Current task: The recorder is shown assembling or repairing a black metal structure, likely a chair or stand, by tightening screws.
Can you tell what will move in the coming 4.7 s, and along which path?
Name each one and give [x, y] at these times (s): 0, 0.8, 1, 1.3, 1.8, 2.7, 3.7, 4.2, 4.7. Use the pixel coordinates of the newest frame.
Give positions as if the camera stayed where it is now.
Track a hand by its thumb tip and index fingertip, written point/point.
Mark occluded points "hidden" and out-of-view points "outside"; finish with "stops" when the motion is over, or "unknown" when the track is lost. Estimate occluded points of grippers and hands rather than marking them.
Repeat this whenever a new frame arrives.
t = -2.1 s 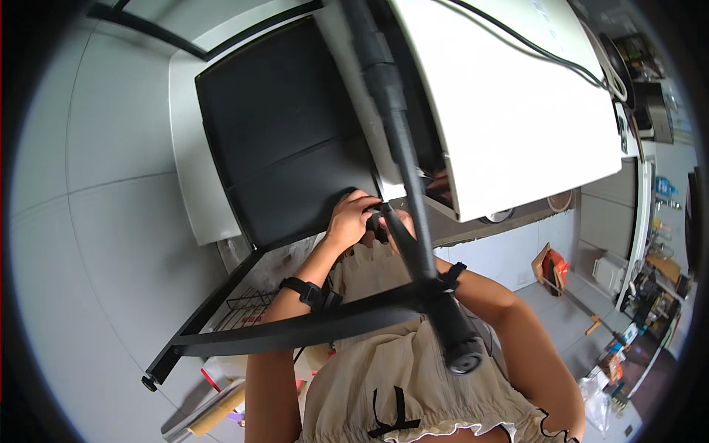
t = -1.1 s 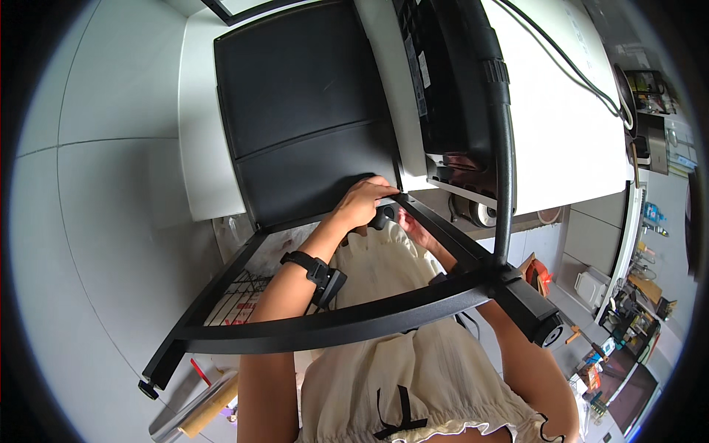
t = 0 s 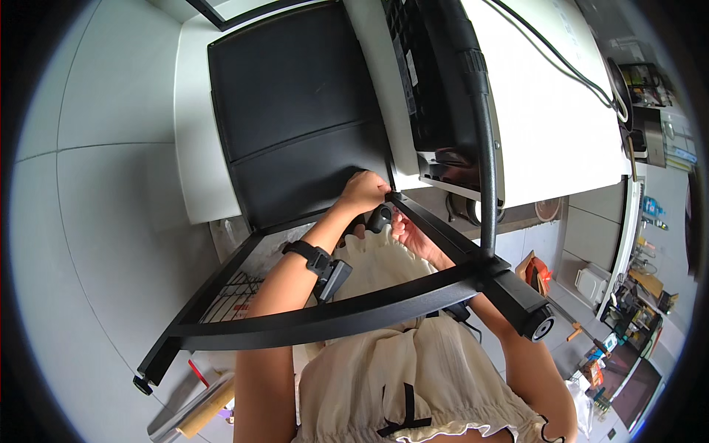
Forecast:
left hand: [388, 193]/[389, 192] [374, 209]/[392, 192] [374, 211]/[393, 193] [382, 203]/[394, 191] [391, 189]/[391, 184] [388, 183]/[387, 181] [370, 204]/[374, 175] [355, 212]/[361, 177] [350, 233]/[349, 216]
right hand: [402, 212]/[399, 216] [405, 216]/[408, 215] [410, 211]/[413, 213] [411, 213]/[414, 214] [411, 211]/[413, 208] [408, 210]/[409, 210] [401, 206]/[401, 205] [396, 197]/[390, 199] [399, 193]/[394, 195]

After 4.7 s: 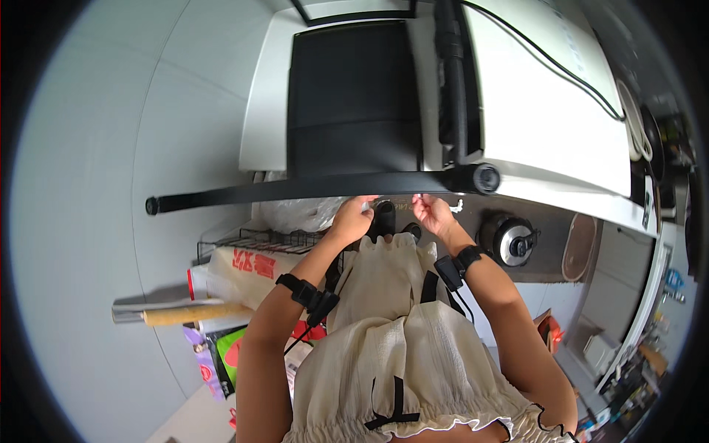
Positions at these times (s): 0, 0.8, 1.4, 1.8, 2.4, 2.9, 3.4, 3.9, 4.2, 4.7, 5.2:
small silver hex key: [420, 196] hidden hidden [352, 211] [327, 207] [310, 205] [305, 207] [301, 211] [308, 201] [301, 201] [299, 203]
left hand: [369, 210]/[372, 196] [345, 190]/[352, 194] [357, 176]/[358, 178] [343, 216]/[346, 211] [284, 186]/[291, 184] [290, 190]/[294, 181] [288, 187]/[295, 183] [284, 200]/[288, 191] [293, 188]/[298, 181] [289, 193]/[294, 184] [286, 194]/[294, 185]
right hand: [424, 195]/[419, 196] [425, 192]/[422, 190] [421, 211]/[416, 211] [360, 206]/[357, 207] [313, 201]/[310, 204] [314, 206]/[314, 207] [309, 208]/[308, 208] [305, 211]/[302, 211] [321, 203]/[318, 202] [305, 203]/[308, 203] [310, 203]/[308, 203]

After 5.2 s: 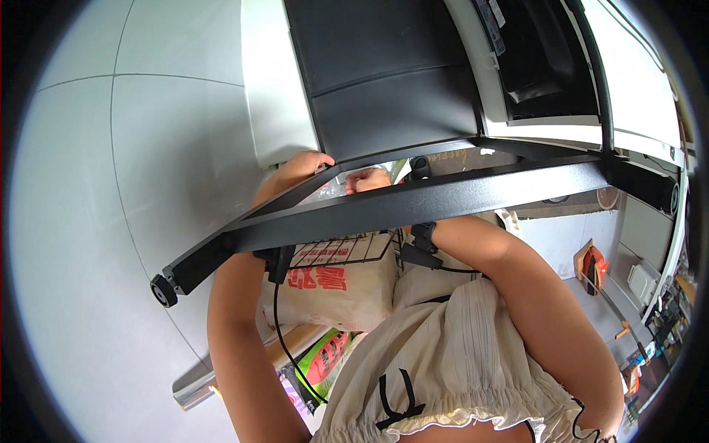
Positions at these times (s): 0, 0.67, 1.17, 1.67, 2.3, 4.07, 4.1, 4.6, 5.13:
left hand: [326, 177]/[332, 164] [327, 185]/[332, 169] [321, 197]/[307, 175] [318, 177]/[316, 177] [321, 178]/[334, 168] unknown
right hand: [355, 179]/[352, 180] [366, 179]/[359, 178] [353, 179]/[351, 180] [347, 173]/[348, 167] [348, 169]/[343, 172] [346, 181]/[341, 185] stops

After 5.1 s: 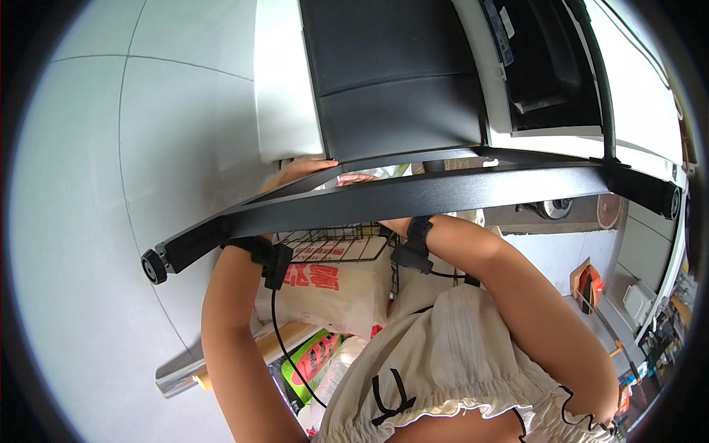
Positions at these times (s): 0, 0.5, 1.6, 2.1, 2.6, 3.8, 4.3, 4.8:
small silver hex key: hidden [339, 182] [338, 181] [337, 183] [343, 168] hidden [345, 166] [340, 172]
left hand: [322, 183]/[335, 166] [323, 183]/[336, 165] [318, 184]/[335, 164] [318, 184]/[336, 164] [319, 187]/[315, 174] [318, 175]/[311, 183] [316, 178]/[312, 184] [318, 181]/[311, 192]
right hand: [342, 187]/[338, 191] [345, 187]/[341, 190] [340, 186]/[335, 188] [345, 180]/[340, 182] [346, 172]/[345, 171] [349, 166]/[347, 161] [348, 170]/[350, 165] [341, 172]/[343, 169]

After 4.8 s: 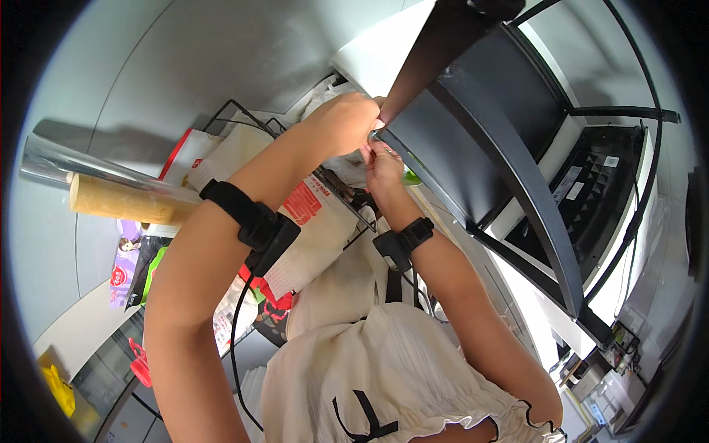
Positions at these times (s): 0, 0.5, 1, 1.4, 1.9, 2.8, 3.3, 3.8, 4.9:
small silver hex key: [372, 136] [369, 137] [366, 137] [373, 137] [373, 139] [370, 141] [361, 144] [355, 146] [350, 143]
left hand: [383, 126]/[362, 125] [378, 120]/[366, 123] [377, 118]/[371, 118] [377, 121]/[369, 120] [379, 121]/[366, 121] [368, 130]/[384, 124] [366, 126]/[372, 128] [373, 131]/[372, 130] [365, 130]/[378, 132]
right hand: [373, 137]/[377, 137] [370, 136]/[376, 137] [365, 137]/[372, 138] [368, 136]/[370, 135] [377, 143]/[373, 138] [379, 146]/[377, 146] [368, 151]/[364, 151] [364, 148]/[356, 148] [350, 143]/[347, 135]

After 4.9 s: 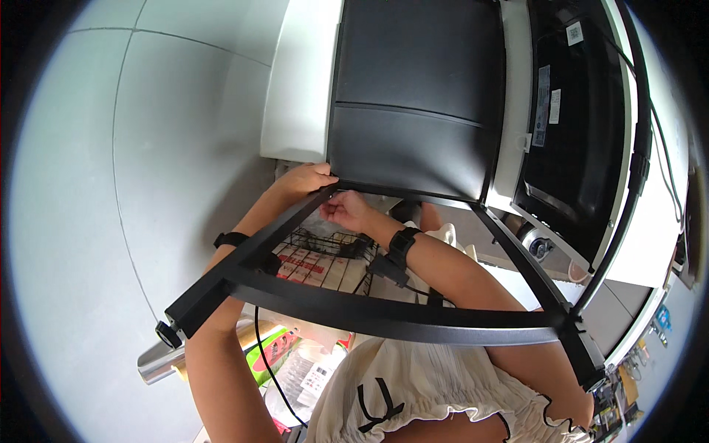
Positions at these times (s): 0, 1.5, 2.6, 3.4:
left hand: [327, 189]/[338, 181] [326, 202]/[333, 178] [328, 198]/[333, 180] [347, 187]/[356, 169]
right hand: [329, 200]/[323, 195] [419, 255]/[411, 235] [389, 246]/[387, 225] [389, 198]/[379, 196]

